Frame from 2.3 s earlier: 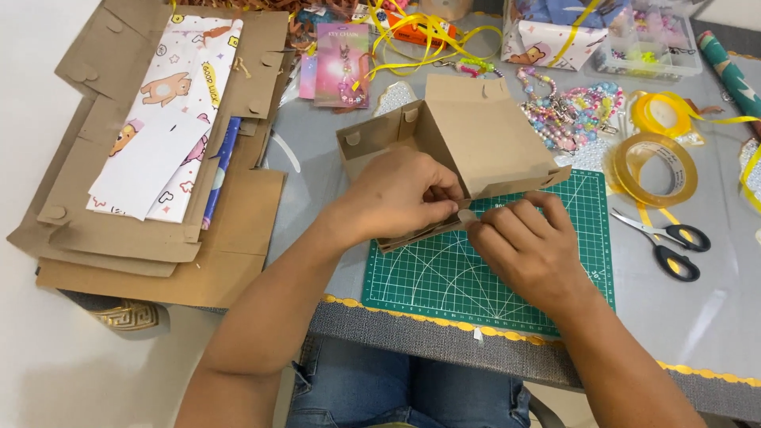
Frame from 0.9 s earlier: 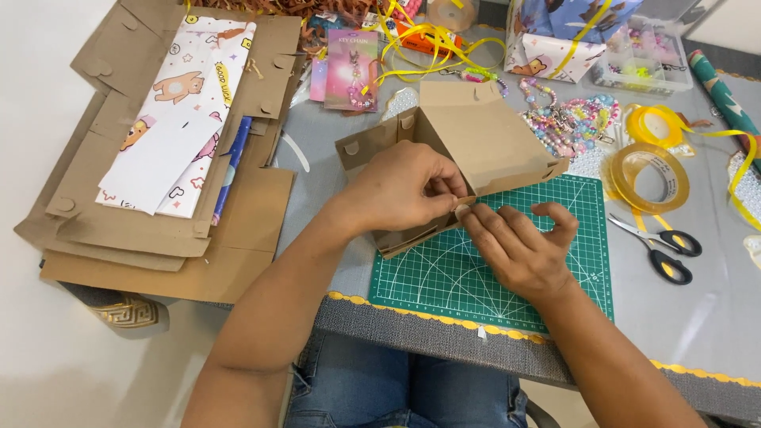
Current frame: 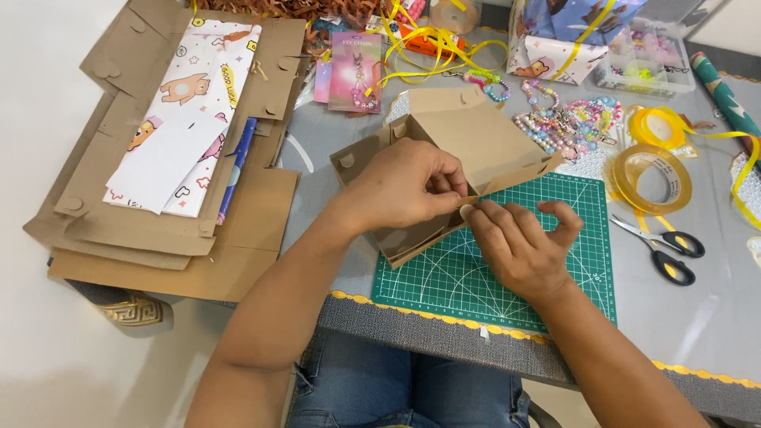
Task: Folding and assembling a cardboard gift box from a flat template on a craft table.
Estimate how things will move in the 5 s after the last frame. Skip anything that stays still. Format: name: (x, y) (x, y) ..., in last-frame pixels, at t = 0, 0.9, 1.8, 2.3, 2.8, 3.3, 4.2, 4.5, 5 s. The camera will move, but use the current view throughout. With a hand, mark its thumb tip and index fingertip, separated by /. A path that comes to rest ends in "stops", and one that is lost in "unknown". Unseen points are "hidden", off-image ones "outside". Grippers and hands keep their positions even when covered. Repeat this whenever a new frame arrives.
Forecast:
brown cardboard gift box: (440, 164) (443, 165) (439, 165) (439, 163) (438, 164) (436, 164) (437, 166) (457, 171) (447, 163)
left hand: (458, 201)/(462, 204) (461, 200)/(464, 202) (464, 196)/(464, 198) (460, 199)/(457, 207) (458, 199)/(462, 201) (457, 201)/(462, 205) (460, 236)/(455, 226) (456, 236)/(445, 234) (489, 207)/(467, 224)
right hand: (468, 205)/(471, 208) (472, 208)/(479, 224) (470, 207)/(470, 208) (471, 206)/(473, 210) (478, 204)/(477, 217) (474, 218)/(476, 224) (467, 208)/(476, 214) (475, 212)/(478, 221) (589, 165)/(581, 184)

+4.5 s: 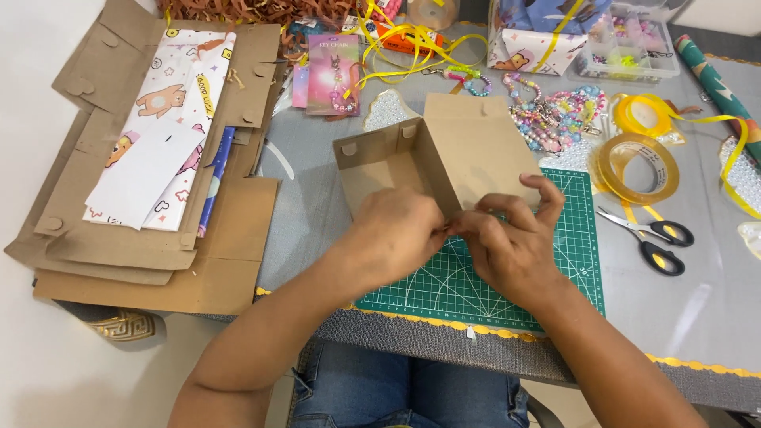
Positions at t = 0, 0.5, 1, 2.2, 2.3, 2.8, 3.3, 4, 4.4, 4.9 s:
brown cardboard gift box: (438, 172) (426, 164) (434, 163) (455, 173) (456, 171) (449, 167) (459, 163) (464, 183) (457, 193) (465, 214)
left hand: (440, 238)/(429, 237) (471, 207)/(450, 226) (371, 86)/(377, 114) (408, 118)/(389, 148) (408, 112)/(399, 131) (402, 111)/(415, 111) (409, 138)/(393, 155) (365, 90)/(391, 72) (368, 95)/(374, 103) (394, 110)/(397, 122)
right hand: (457, 213)/(460, 222) (569, 161)/(562, 180) (505, 162)/(493, 148) (540, 70)/(534, 93) (543, 68)/(536, 89) (503, 143)/(505, 148) (511, 147)/(511, 145) (507, 150)/(508, 155) (500, 160)/(500, 161) (566, 120)/(539, 91)

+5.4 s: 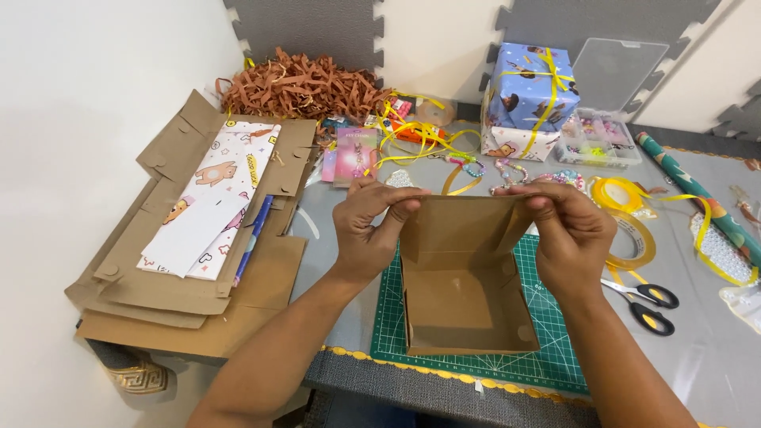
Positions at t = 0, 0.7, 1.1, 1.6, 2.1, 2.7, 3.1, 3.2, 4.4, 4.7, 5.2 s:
brown cardboard gift box: (464, 269) (480, 266) (456, 266) (439, 269) (459, 259) (469, 246) stops
left hand: (420, 198)/(428, 192) (441, 218)/(419, 163) (448, 220)/(416, 169) (437, 213)/(408, 169) (430, 213)/(437, 195) (447, 216)/(438, 177) (444, 215)/(437, 176) (446, 213)/(437, 174) (429, 202)/(432, 197) (434, 202)/(434, 196) (439, 206)/(433, 202)
right hand: (535, 193)/(516, 187) (594, 176)/(583, 163) (465, 200)/(485, 166) (449, 181)/(436, 183) (501, 184)/(467, 194) (449, 209)/(461, 195) (458, 201)/(459, 203) (456, 202)/(456, 207) (458, 205)/(455, 205) (457, 207)/(455, 208) (450, 208)/(451, 208)

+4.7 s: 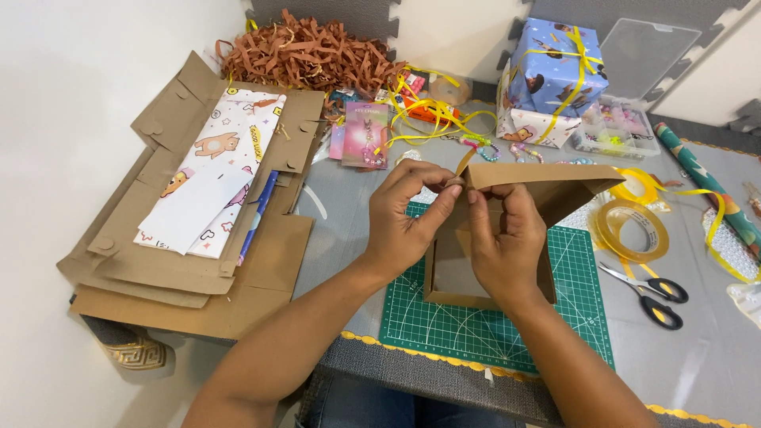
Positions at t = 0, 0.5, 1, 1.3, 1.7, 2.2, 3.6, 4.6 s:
brown cardboard gift box: (490, 232) (489, 231) (490, 231) (491, 233) (490, 229) (494, 226) (491, 208) (487, 233)
left hand: (457, 186)/(458, 180) (462, 191)/(455, 187) (463, 192)/(457, 188) (462, 194)/(459, 189) (453, 187)/(454, 187) (461, 192)/(463, 179) (450, 201)/(455, 155) (436, 188)/(450, 158)
right hand: (479, 193)/(477, 193) (472, 193)/(473, 193) (477, 193)/(476, 196) (477, 195)/(477, 198) (480, 189)/(473, 193) (481, 192)/(474, 191) (478, 190)/(496, 194) (484, 181)/(477, 179)

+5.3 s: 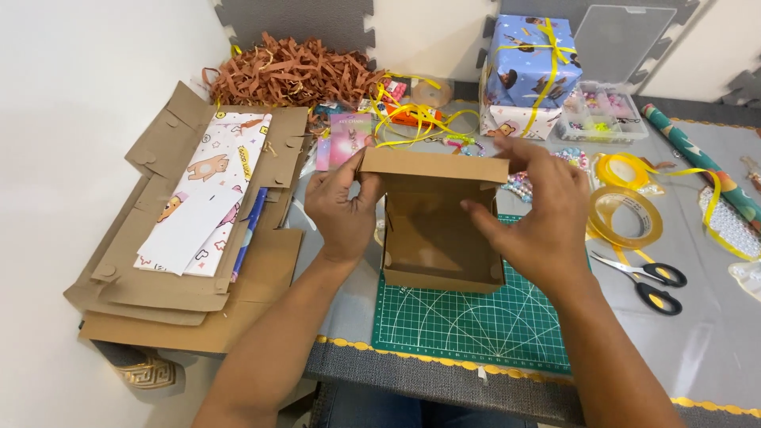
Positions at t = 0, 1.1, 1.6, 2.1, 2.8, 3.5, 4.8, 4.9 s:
brown cardboard gift box: (440, 218) (452, 221) (456, 223) (458, 225) (452, 227) stops
left hand: (365, 167)/(363, 147) (515, 205)/(514, 194) (519, 174)/(519, 187) (526, 194)/(526, 203) (510, 205)/(497, 199) (494, 203)/(492, 215) (493, 196)/(491, 197) (496, 195)/(492, 196)
right hand: (472, 201)/(500, 154) (523, 202)/(539, 198) (497, 205)/(516, 194) (493, 212)/(518, 201) (489, 216)/(527, 199) (481, 222)/(514, 206) (518, 228)/(512, 223) (523, 224)/(519, 218)

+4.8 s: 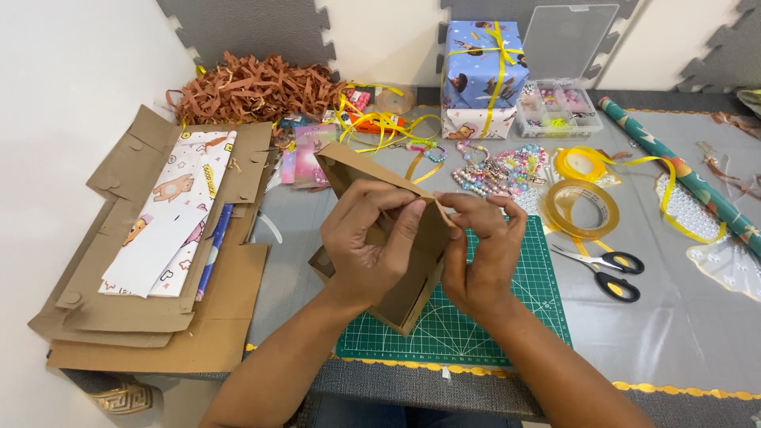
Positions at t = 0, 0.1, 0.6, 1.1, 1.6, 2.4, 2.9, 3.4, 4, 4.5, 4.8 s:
brown cardboard gift box: (384, 238) (388, 235) (392, 232) (391, 232) (394, 232) (392, 230) (385, 231) (383, 227) (384, 231) (375, 230) (372, 228)
left hand: (423, 198)/(421, 199) (428, 197)/(424, 198) (445, 215)/(442, 211) (442, 212)/(440, 209) (450, 214)/(447, 215) (434, 197)/(442, 207) (443, 204)/(440, 202) (434, 199)/(435, 196) (450, 197)/(448, 199) (436, 193)/(442, 199) (447, 204)/(436, 200)
right hand: (460, 227)/(452, 223) (464, 223)/(459, 217) (465, 214)/(465, 214) (459, 213)/(463, 215) (466, 213)/(470, 216) (466, 204)/(465, 207) (457, 197)/(462, 199) (450, 202)/(455, 200) (454, 206)/(465, 198) (451, 214)/(452, 187) (445, 214)/(455, 187)

